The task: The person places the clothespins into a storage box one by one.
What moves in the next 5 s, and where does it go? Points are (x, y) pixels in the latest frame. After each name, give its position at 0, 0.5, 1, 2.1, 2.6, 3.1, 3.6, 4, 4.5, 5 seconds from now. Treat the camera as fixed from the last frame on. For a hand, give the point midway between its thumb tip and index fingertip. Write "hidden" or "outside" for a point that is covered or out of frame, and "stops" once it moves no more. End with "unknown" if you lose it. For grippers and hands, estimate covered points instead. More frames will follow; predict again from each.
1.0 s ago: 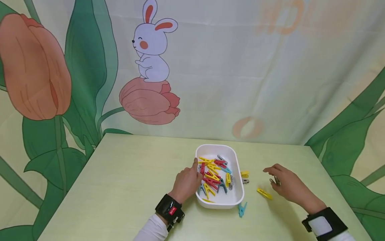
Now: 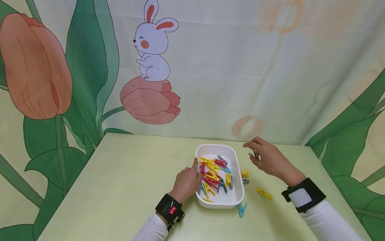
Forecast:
gray clothespin: (256, 155) (237, 155) (222, 159) (213, 170) stops
yellow clothespin: (245, 174) (245, 174) (245, 174) (245, 174) (245, 174) (245, 174) (245, 178) (245, 182) (245, 186) (247, 183)
gray clothespin: (245, 181) (245, 181) (245, 181) (245, 181) (245, 181) (245, 181) (247, 186) (248, 188) (248, 190) (248, 193)
right hand: (236, 150) (221, 150) (209, 154) (213, 163) (226, 166) (233, 169) (230, 177) (231, 178) (234, 178) (238, 175)

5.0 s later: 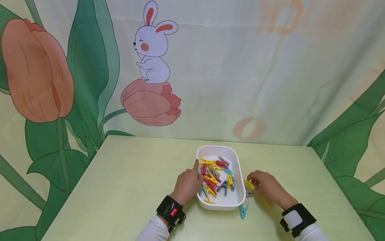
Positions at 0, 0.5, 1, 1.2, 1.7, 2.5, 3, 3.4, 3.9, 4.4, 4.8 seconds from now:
yellow clothespin: (249, 185) (260, 174) (260, 159) (256, 156) (243, 155) (223, 160) (216, 169) (211, 177) stops
right hand: (240, 176) (249, 167) (250, 154) (246, 151) (235, 151) (217, 155) (209, 154) (209, 155) (220, 159) (237, 165) (246, 172)

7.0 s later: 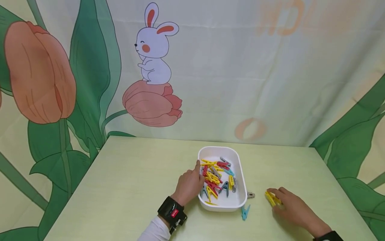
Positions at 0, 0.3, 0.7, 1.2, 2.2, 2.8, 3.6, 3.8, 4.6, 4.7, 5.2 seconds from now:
yellow clothespin: (273, 198) (277, 186) (278, 174) (269, 158) (232, 154) (223, 157) (209, 163) stops
right hand: (257, 191) (260, 181) (262, 170) (255, 157) (223, 153) (214, 156) (211, 164) (215, 165) (229, 173) (232, 174) (240, 181)

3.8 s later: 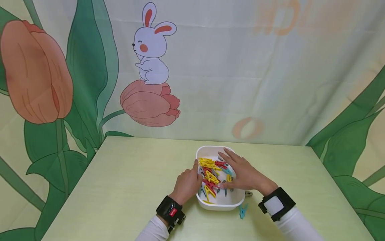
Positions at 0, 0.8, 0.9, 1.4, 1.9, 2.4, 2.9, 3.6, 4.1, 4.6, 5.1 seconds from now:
light blue clothespin: (243, 212) (243, 212) (243, 212) (243, 212) (243, 212) (243, 207) (245, 205) (252, 195) (258, 190) (267, 177) (268, 160)
right hand: (213, 164) (227, 172) (230, 173) (238, 180) (234, 191) (232, 192) (234, 194) (242, 188) (248, 184) (256, 174) (257, 160)

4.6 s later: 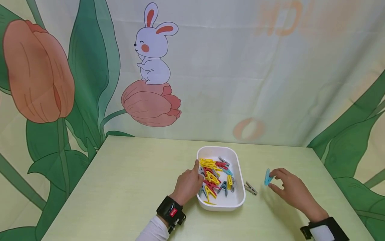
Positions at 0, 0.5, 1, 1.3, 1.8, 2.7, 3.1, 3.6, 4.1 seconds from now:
light blue clothespin: (268, 177) (269, 161) (257, 152) (248, 153) (233, 157) (223, 174) stops
right hand: (257, 174) (257, 161) (247, 153) (239, 154) (225, 156) (216, 155) (223, 153) (235, 157) (239, 165)

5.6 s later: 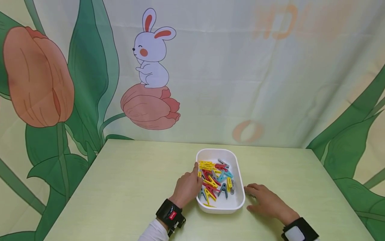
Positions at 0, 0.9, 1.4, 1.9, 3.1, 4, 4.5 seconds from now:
gray clothespin: hidden (252, 198) (253, 196) (260, 185) (251, 158) (221, 167) (216, 168)
right hand: (235, 189) (238, 191) (241, 189) (247, 179) (239, 157) (215, 162) unknown

